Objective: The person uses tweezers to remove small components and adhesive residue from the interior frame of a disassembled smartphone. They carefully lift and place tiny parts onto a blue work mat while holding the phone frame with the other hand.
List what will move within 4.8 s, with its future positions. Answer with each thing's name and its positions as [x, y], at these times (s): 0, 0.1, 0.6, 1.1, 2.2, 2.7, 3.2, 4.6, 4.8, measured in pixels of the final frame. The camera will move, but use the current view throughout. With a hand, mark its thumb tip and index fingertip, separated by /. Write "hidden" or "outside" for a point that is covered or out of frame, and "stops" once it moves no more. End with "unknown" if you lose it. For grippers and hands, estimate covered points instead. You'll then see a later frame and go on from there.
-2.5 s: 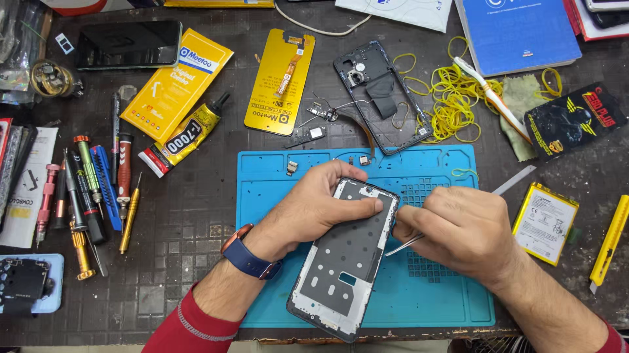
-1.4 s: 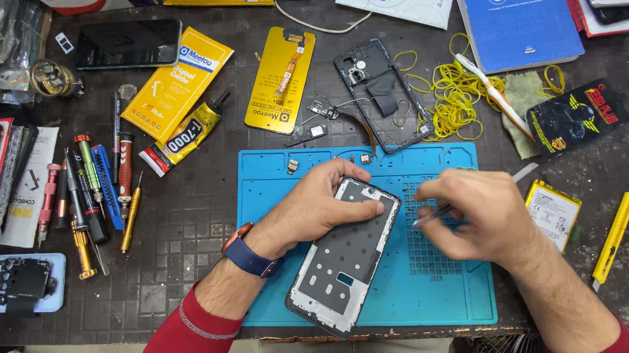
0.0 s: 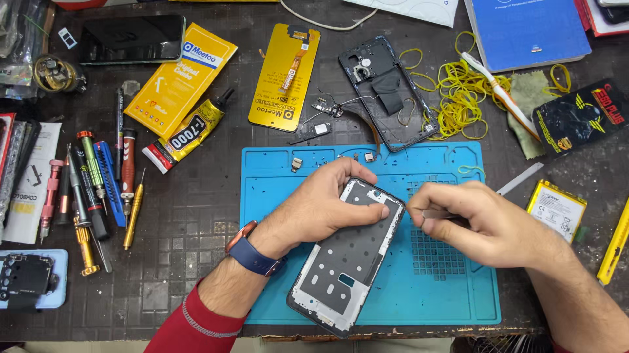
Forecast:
metal tweezers: [440, 215] [445, 213] [482, 169] [438, 204] [425, 199] [430, 197] [435, 187] [430, 199] [430, 199]
left hand: [384, 214]/[373, 185] [384, 215]/[373, 186] [388, 232]/[386, 199] [386, 231]/[386, 198] [388, 226]/[382, 195] stops
right hand: [429, 227]/[426, 224] [428, 223]/[423, 219] [467, 166]/[470, 176] [419, 232]/[414, 224] [412, 226]/[422, 229] [420, 224]/[417, 227] [443, 205]/[450, 217] [415, 224]/[427, 229] [414, 222]/[428, 227]

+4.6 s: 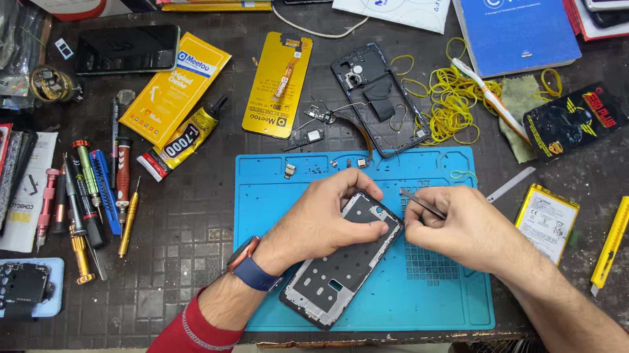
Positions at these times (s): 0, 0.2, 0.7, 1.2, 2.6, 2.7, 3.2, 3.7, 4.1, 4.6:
black and silver phone midframe: [342, 260] [343, 260] [349, 261] [339, 273] [335, 287] [335, 288] [335, 289] [335, 289] [335, 288] [333, 293]
metal tweezers: [425, 205] [424, 206] [427, 194] [503, 141] [443, 248] [442, 249] [444, 251] [448, 254] [444, 251] [488, 242]
left hand: [384, 231]/[375, 200] [384, 232]/[374, 201] [382, 225]/[374, 196] [381, 238]/[387, 237] [384, 278]/[370, 255] [384, 278]/[368, 255] [384, 279]/[370, 258] [386, 278]/[369, 258] [386, 276]/[371, 258] [389, 272]/[371, 257]
right hand: [410, 230]/[422, 235] [408, 229]/[423, 233] [405, 214]/[413, 218] [504, 142]/[467, 137] [415, 254]/[420, 248] [415, 255]/[421, 247] [416, 255]/[424, 247] [413, 259]/[420, 248] [412, 261]/[417, 252] [437, 248]/[451, 238]

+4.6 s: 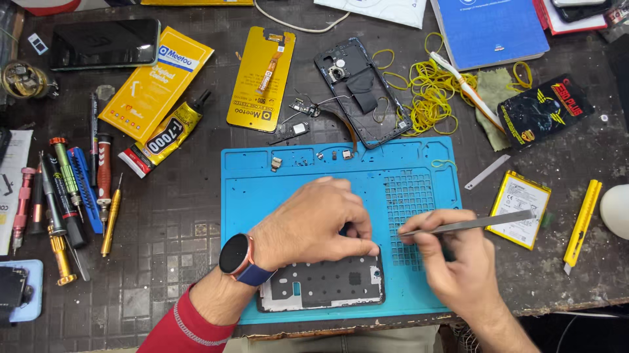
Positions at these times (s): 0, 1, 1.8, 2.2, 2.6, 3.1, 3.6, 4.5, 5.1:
black and silver phone midframe: [321, 280] [366, 213] stops
metal tweezers: [465, 225] [474, 227] [471, 259] [472, 260] [460, 268] [472, 267] [472, 269] [474, 272] [443, 270]
left hand: [375, 257]/[357, 244] [363, 178]/[342, 157] [361, 179]/[342, 158] [362, 180]/[342, 157] [361, 177]/[342, 159] [362, 178]/[343, 157] [363, 179]/[342, 159] [364, 180]/[346, 157] [366, 182]/[350, 156]
right hand: [419, 233]/[431, 222] [455, 231]/[468, 213] [467, 251]/[476, 243] [466, 251]/[474, 245] [449, 260]/[456, 258] [464, 257]/[472, 255] [462, 256]/[471, 255] [463, 259]/[474, 261] [430, 261]/[436, 265]

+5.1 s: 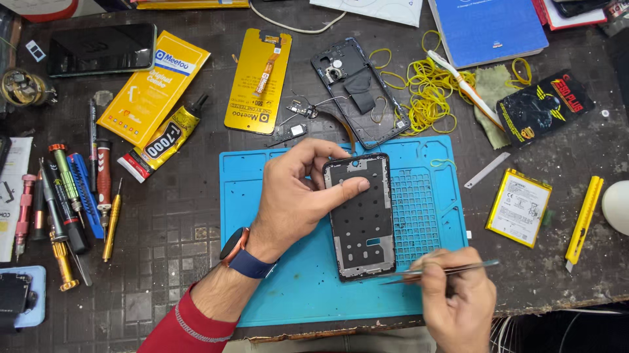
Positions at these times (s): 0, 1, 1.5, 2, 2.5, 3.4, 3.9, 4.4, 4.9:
metal tweezers: [442, 273] [440, 281] [444, 280] [429, 279] [432, 281] [427, 277] [410, 283] [424, 279] [392, 301]
left hand: [363, 185]/[346, 159] [364, 182]/[346, 159] [363, 184]/[346, 159] [364, 182]/[346, 161] [363, 181]/[346, 161] [363, 183]/[346, 163] [363, 182]/[344, 162] [364, 182]/[346, 162] [352, 171]/[331, 161]
right hand: [429, 263]/[435, 267] [423, 276]/[428, 272] [425, 272]/[433, 270] [411, 281]/[414, 276] [413, 274]/[417, 272] [408, 275]/[413, 272] [393, 287]/[397, 278] [407, 278]/[412, 274] [381, 296]/[377, 273]

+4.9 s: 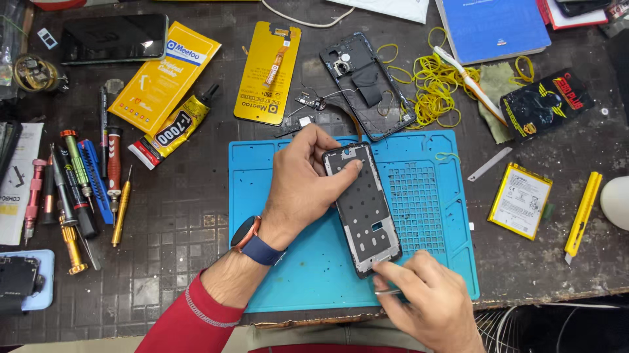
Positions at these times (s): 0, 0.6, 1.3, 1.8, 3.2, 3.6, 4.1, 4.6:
metal tweezers: [395, 291] [377, 277] [413, 274] [386, 295] [418, 263] [432, 289] [392, 286] [411, 282]
right hand: [384, 287]/[381, 264] [381, 279]/[374, 263] [401, 268]/[399, 263] [371, 284]/[377, 263] [402, 257]/[405, 253] [405, 271]/[408, 271] [382, 274]/[382, 259] [405, 274]/[407, 264]

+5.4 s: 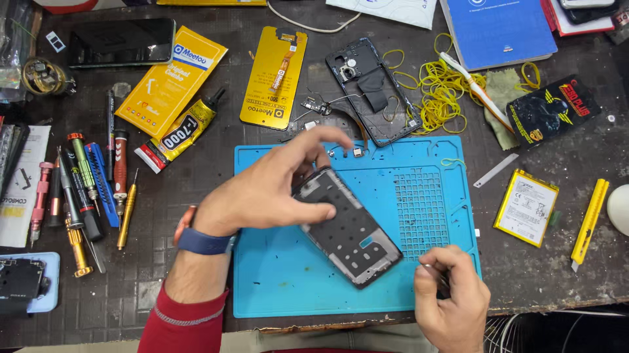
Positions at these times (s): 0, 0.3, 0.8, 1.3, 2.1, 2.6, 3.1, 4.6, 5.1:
black and silver phone midframe: [346, 227] [336, 252] [352, 241] [346, 226] [344, 224] [346, 223] [342, 221] stops
metal tweezers: [437, 277] [480, 296] [484, 285] [467, 271] [471, 258] [472, 262] [464, 266] [457, 277] [449, 247]
left hand: [325, 216]/[341, 158] [316, 246]/[312, 208] [332, 242]/[308, 209] [326, 228]/[303, 211] [326, 227]/[302, 208] [325, 227]/[301, 208] [324, 228]/[343, 199] [329, 232]/[367, 183] [327, 231]/[368, 186]
right hand: [421, 264]/[430, 260] [471, 298]/[454, 274] [477, 293]/[455, 257] [449, 264]/[452, 248] [457, 246]/[460, 243] [460, 248]/[460, 244] [417, 244]/[432, 236] [416, 244]/[420, 238] [415, 239]/[416, 232]

